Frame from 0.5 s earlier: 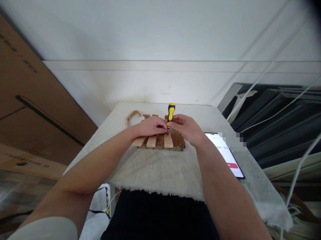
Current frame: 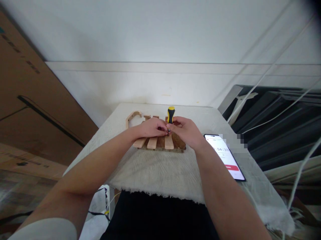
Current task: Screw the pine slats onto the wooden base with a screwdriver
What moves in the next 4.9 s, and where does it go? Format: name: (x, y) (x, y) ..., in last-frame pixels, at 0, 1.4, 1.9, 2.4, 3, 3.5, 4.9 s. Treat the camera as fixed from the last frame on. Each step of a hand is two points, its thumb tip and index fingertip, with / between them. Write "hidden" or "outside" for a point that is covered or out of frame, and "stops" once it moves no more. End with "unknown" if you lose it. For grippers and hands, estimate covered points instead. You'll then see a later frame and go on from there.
right hand: (166, 125)/(167, 125) (167, 124)/(169, 124) (167, 123)/(171, 123) (164, 126)/(170, 126) (166, 126)/(172, 126) (166, 126)/(174, 126) (166, 123)/(170, 125)

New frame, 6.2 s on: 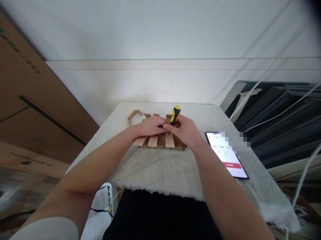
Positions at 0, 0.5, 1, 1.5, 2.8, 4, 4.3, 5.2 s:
yellow and black screwdriver: (175, 117) (175, 115) (191, 116) (180, 122) (165, 126) (188, 113) (187, 113) (184, 114)
curved pine slat: (131, 114) (131, 114) (131, 114) (131, 114) (128, 121) (166, 127) (175, 112) (170, 135)
left hand: (167, 130)/(165, 134) (167, 131)/(166, 135) (168, 130)/(172, 133) (161, 128)/(165, 129) (129, 116)/(126, 119) (170, 122)/(161, 126) (171, 123)/(167, 121) (171, 117)/(167, 124)
right hand: (165, 125)/(171, 126) (166, 123)/(172, 125) (184, 112)/(184, 117) (174, 117)/(174, 123) (159, 128)/(160, 126) (179, 108)/(186, 108) unknown

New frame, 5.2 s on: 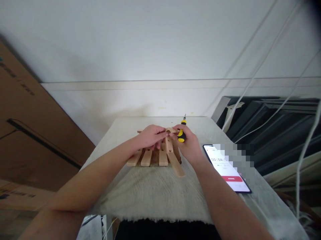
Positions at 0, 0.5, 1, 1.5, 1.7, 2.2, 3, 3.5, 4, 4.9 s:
yellow and black screwdriver: (183, 131) (185, 129) (180, 132) (181, 133) (180, 133) (181, 133) (191, 129) (182, 135) (180, 139) (185, 137)
curved pine slat: (172, 153) (172, 149) (172, 150) (174, 150) (173, 151) (174, 150) (173, 149) (173, 150) (173, 151) (179, 151)
left hand: (170, 134)/(167, 141) (165, 137)/(169, 136) (163, 146)/(170, 149) (163, 145)/(172, 149) (163, 145)/(171, 148) (162, 146)/(171, 148) (159, 137)/(170, 141) (133, 131)/(132, 136) (134, 142)/(133, 148) (136, 153)/(130, 153)
right hand: (172, 134)/(173, 129) (176, 132)/(176, 128) (172, 135)/(172, 132) (172, 136)/(172, 132) (172, 136)/(173, 133) (173, 136)/(173, 132) (183, 130)/(187, 124) (175, 136)/(178, 136) (171, 138)/(175, 137) (176, 137)/(180, 138)

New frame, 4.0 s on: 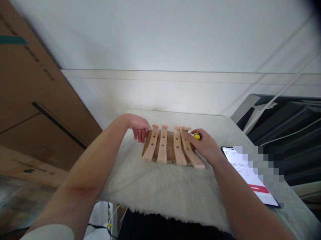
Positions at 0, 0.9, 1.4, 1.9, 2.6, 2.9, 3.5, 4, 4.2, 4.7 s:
yellow and black screwdriver: (197, 137) (203, 135) (198, 136) (192, 139) (192, 139) (193, 138) (193, 137) (198, 131) (200, 130) (202, 132)
curved pine slat: (190, 149) (195, 149) (188, 150) (185, 156) (186, 155) (185, 153) stops
wooden base with attached slats: (170, 146) (175, 148) (170, 148) (167, 154) (166, 153) (166, 149) stops
small metal screw: hidden (146, 146) hidden hidden (143, 127) (151, 126) (171, 123) (186, 131) (188, 130) hidden
left hand: (147, 135)/(146, 141) (148, 146)/(142, 145) (141, 134)/(137, 136) (145, 132)/(141, 134) (147, 132)/(145, 137) (147, 126)/(145, 131) (170, 127)/(163, 132) (185, 135)/(183, 139) (186, 133)/(185, 139) (176, 137)/(171, 141)
right hand: (187, 135)/(191, 134) (193, 134)/(196, 135) (189, 136)/(190, 137) (184, 138)/(186, 138) (183, 139)/(185, 139) (184, 137)/(187, 136) (186, 135)/(188, 134) (184, 140)/(189, 132) (186, 138)/(190, 131) (197, 136)/(192, 129)

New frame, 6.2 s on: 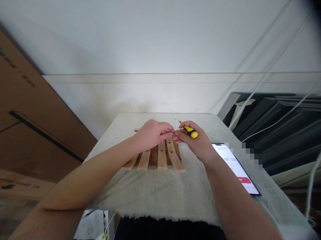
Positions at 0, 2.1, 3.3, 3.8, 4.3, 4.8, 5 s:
yellow and black screwdriver: (189, 129) (176, 136) (186, 130) (188, 125) (196, 123) (184, 125) (181, 126)
small metal screw: (174, 133) hidden (171, 141) stops
left hand: (173, 134)/(173, 136) (164, 143)/(170, 148) (163, 146)/(170, 152) stops
right hand: (175, 133)/(180, 128) (174, 144)/(168, 139) (177, 133)/(176, 129) (180, 126)/(182, 119) (189, 121)/(191, 119) (180, 126)/(181, 122) (176, 128)/(177, 124)

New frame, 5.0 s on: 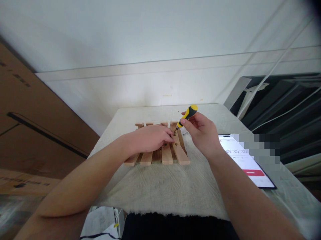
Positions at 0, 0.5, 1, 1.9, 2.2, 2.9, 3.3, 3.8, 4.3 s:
yellow and black screwdriver: (185, 118) (184, 118) (185, 119) (184, 119) (184, 118) (183, 119) (183, 118) (178, 116) (178, 116)
right hand: (180, 120)/(180, 116) (180, 121)/(179, 119) (180, 120)/(180, 118) (179, 121)/(180, 119) (179, 121)/(180, 119) (178, 122)/(178, 116) (178, 121)/(176, 119) (173, 123)/(177, 117) (176, 122)/(173, 116)

